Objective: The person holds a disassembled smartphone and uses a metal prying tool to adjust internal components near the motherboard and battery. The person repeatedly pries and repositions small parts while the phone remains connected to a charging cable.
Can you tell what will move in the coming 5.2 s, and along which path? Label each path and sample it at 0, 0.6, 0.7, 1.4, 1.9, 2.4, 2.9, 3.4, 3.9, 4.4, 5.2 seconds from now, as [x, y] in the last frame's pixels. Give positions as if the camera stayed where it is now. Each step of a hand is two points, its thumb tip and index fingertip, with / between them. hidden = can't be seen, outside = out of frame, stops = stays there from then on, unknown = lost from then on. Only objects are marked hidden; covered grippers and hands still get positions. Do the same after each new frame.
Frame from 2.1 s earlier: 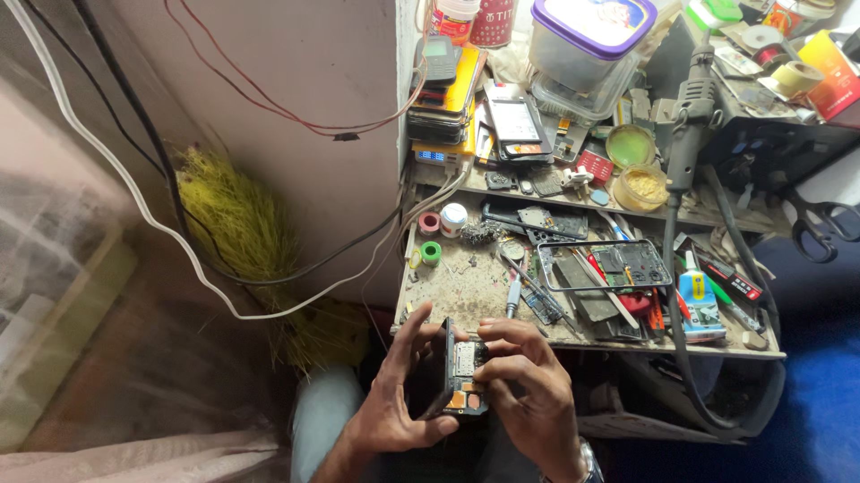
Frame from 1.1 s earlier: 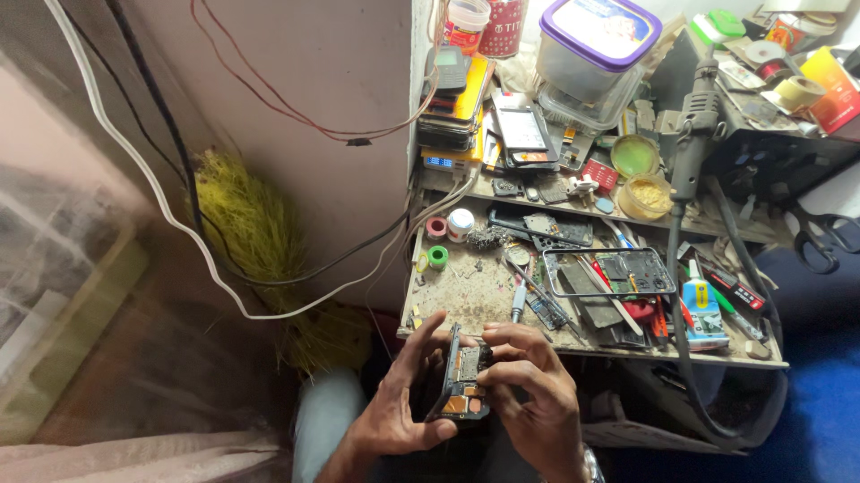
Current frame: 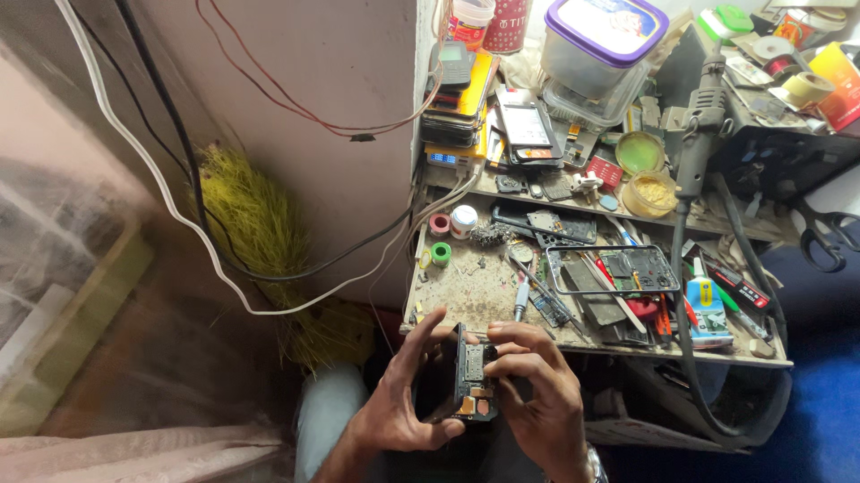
disassembled smartphone with exposed battery: [466, 378] [465, 379] [465, 378] [466, 379] [437, 393] [431, 388] [431, 385] [432, 384] [436, 384] [436, 385] [439, 390]
left hand: [460, 427]/[438, 307] [460, 427]/[440, 307] [461, 428]/[439, 307] [461, 429]/[439, 308] [448, 420]/[469, 328] [396, 354]/[470, 378] [405, 345]/[470, 368] [407, 337]/[477, 355] [410, 348]/[479, 354] [412, 354]/[471, 363] [427, 351]/[462, 347]
right hand: [490, 377]/[493, 363] [487, 375]/[495, 360] [486, 375]/[496, 361] [485, 375]/[495, 361] [468, 361]/[475, 340] [467, 336]/[467, 309] [470, 334]/[468, 310] [477, 330]/[469, 308] [475, 348]/[479, 303] [469, 355]/[475, 299] [469, 342]/[467, 320]

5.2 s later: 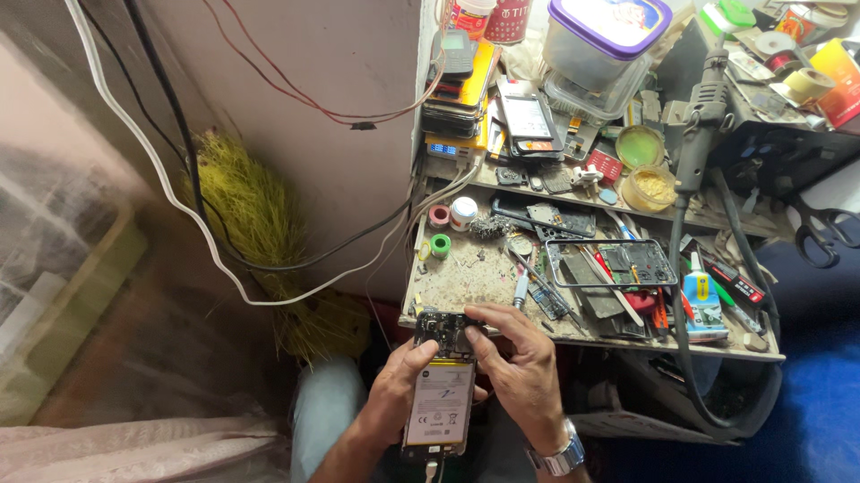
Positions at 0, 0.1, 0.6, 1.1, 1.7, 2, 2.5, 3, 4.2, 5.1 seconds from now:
disassembled smartphone with exposed battery: [439, 382] [440, 382] [440, 384] [441, 386] [437, 388] [436, 395] [439, 397] [436, 396] [434, 394] [420, 388]
left hand: [427, 343]/[462, 339] [428, 341]/[461, 340] [430, 347]/[465, 338] [436, 349]/[465, 337] [432, 352]/[464, 325] [427, 354]/[467, 333] [435, 360]/[461, 323] [430, 356]/[459, 336] [421, 344]/[446, 308] [400, 340]/[434, 311]
right hand: [470, 334]/[468, 312] [467, 332]/[470, 307] [470, 330]/[472, 312] [473, 329]/[482, 321] [469, 332]/[469, 319] [472, 335]/[469, 331] [464, 336]/[455, 334] [468, 330]/[449, 332] [460, 361]/[459, 328] [495, 341]/[495, 320]

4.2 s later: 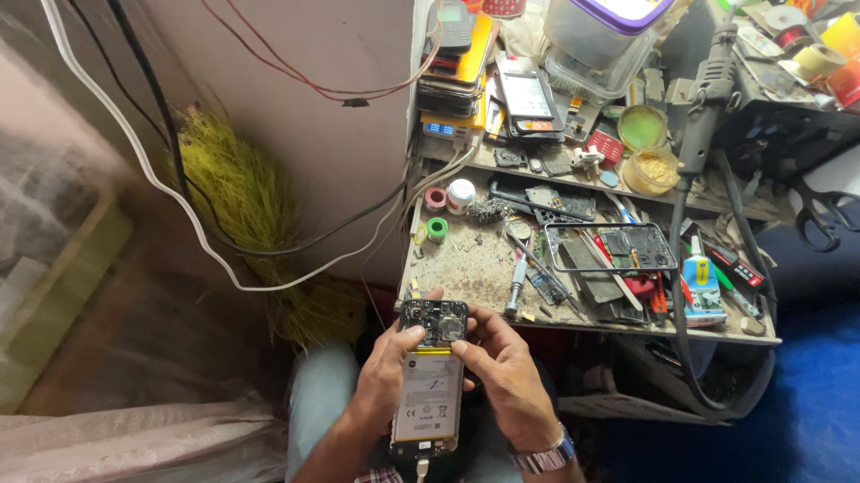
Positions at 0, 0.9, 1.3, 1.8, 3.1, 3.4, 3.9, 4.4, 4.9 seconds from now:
disassembled smartphone with exposed battery: [430, 377] [416, 372] [425, 372] [421, 377] [421, 378] [421, 377] [407, 376] stops
flat metal prying tool: [613, 274] [613, 274] [613, 274] [613, 274] [613, 274] [613, 274] [613, 274] [615, 279] [592, 318]
left hand: [417, 327]/[442, 290] [395, 323]/[430, 293] [407, 326]/[438, 319] [413, 330]/[436, 311] [422, 329]/[436, 298] [422, 330]/[439, 302] [396, 325]/[428, 302] [392, 324]/[433, 309] [392, 317]/[441, 316]
right hand: [457, 344]/[455, 311] [493, 324]/[493, 302] [452, 330]/[455, 312] [436, 322]/[438, 306] [446, 330]/[441, 306] [447, 327]/[443, 306] [582, 280]/[593, 282] [625, 306]/[634, 302] [637, 341]/[635, 329]

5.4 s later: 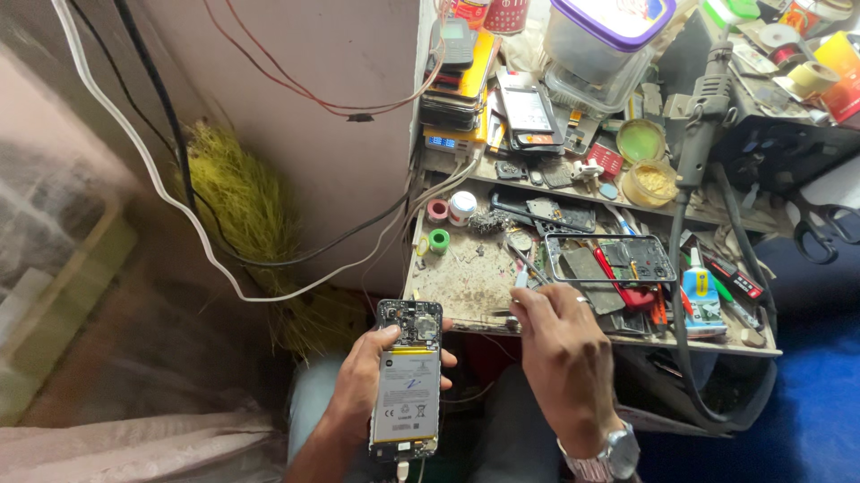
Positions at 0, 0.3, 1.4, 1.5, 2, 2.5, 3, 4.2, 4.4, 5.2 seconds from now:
disassembled smartphone with exposed battery: [407, 377] [410, 375] [415, 380] [415, 380] [415, 382] [416, 381] [422, 385] [425, 383] [424, 383] [420, 372]
flat metal prying tool: [517, 314] [507, 301] [485, 314] [486, 314] [481, 311] [515, 312] [470, 303] [472, 304] [470, 303] [466, 316]
left hand: [393, 325]/[442, 324] [393, 325]/[441, 322] [401, 332]/[441, 333] [401, 333]/[442, 334] [402, 334]/[444, 336] [403, 331]/[451, 329] [410, 337]/[444, 334] [414, 339]/[441, 327] [415, 338]/[441, 325] [401, 324]/[427, 320]
right hand: [514, 306]/[522, 291] [481, 302]/[483, 299] [475, 323]/[474, 313] [476, 322]/[474, 313] [476, 319]/[473, 309] [531, 304]/[507, 311] [435, 323]/[446, 311] [439, 320]/[445, 319] [439, 318]/[445, 316] [451, 335]/[442, 330]

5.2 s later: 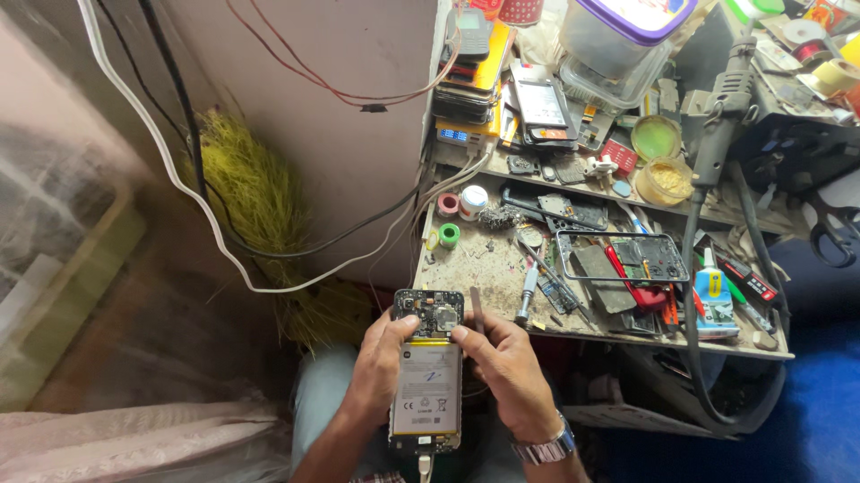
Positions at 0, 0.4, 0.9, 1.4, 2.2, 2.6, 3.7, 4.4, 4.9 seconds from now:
disassembled smartphone with exposed battery: [427, 369] [429, 365] [431, 369] [436, 366] [468, 340] [463, 332] stops
flat metal prying tool: [478, 314] [476, 314] [476, 318] [481, 315] [513, 288] [504, 286] stops
left hand: [409, 320]/[435, 316] [419, 319]/[435, 313] [438, 334]/[439, 320] [445, 332]/[445, 320] [449, 304]/[466, 296] [444, 299]/[458, 283] stops
right hand: [460, 332]/[451, 326] [454, 328]/[444, 320] [453, 332]/[445, 327] [458, 329]/[449, 322] [492, 302]/[481, 296] [484, 294]/[475, 287] stops

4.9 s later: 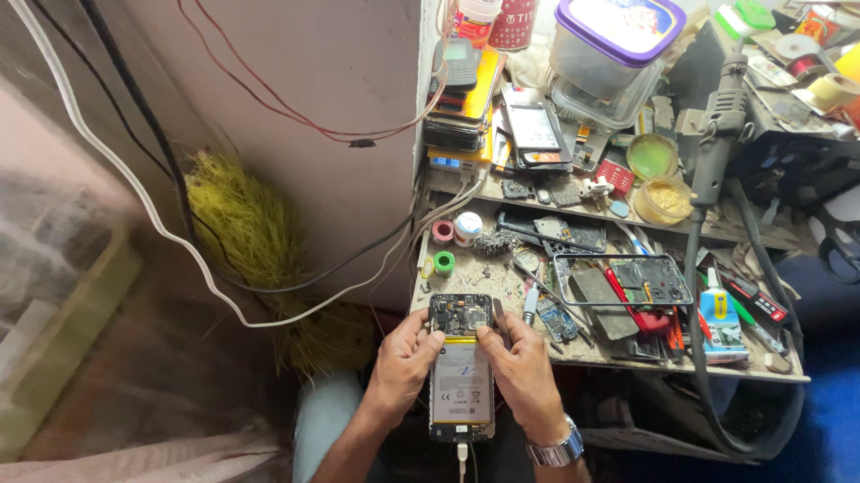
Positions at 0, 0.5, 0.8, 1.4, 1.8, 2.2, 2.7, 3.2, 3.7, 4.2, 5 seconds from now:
disassembled smartphone with exposed battery: [461, 366] [461, 366] [462, 367] [461, 366] [460, 368] [464, 374] [459, 393] [446, 389] [441, 376] [444, 374] [428, 350]
flat metal prying tool: [501, 319] [501, 319] [502, 320] [502, 320] [502, 321] [502, 325] [513, 336] [496, 345] [487, 359] [491, 357] [484, 384]
left hand: [442, 334]/[452, 314] [441, 333]/[451, 313] [443, 332]/[452, 313] [435, 325]/[449, 331] [433, 325]/[450, 331] [435, 315]/[454, 328] [449, 368]/[460, 360] [435, 366]/[449, 353] [428, 355]/[442, 344] [419, 345]/[443, 348] [419, 333]/[439, 290]
right hand: [480, 328]/[473, 325] [479, 328]/[472, 320] [481, 328]/[472, 320] [481, 329]/[473, 322] [481, 330]/[472, 329] [482, 335]/[471, 329] [486, 354]/[473, 338] [483, 362]/[464, 351] [464, 376]/[452, 362] [468, 371]/[452, 365] [464, 399]/[451, 393]

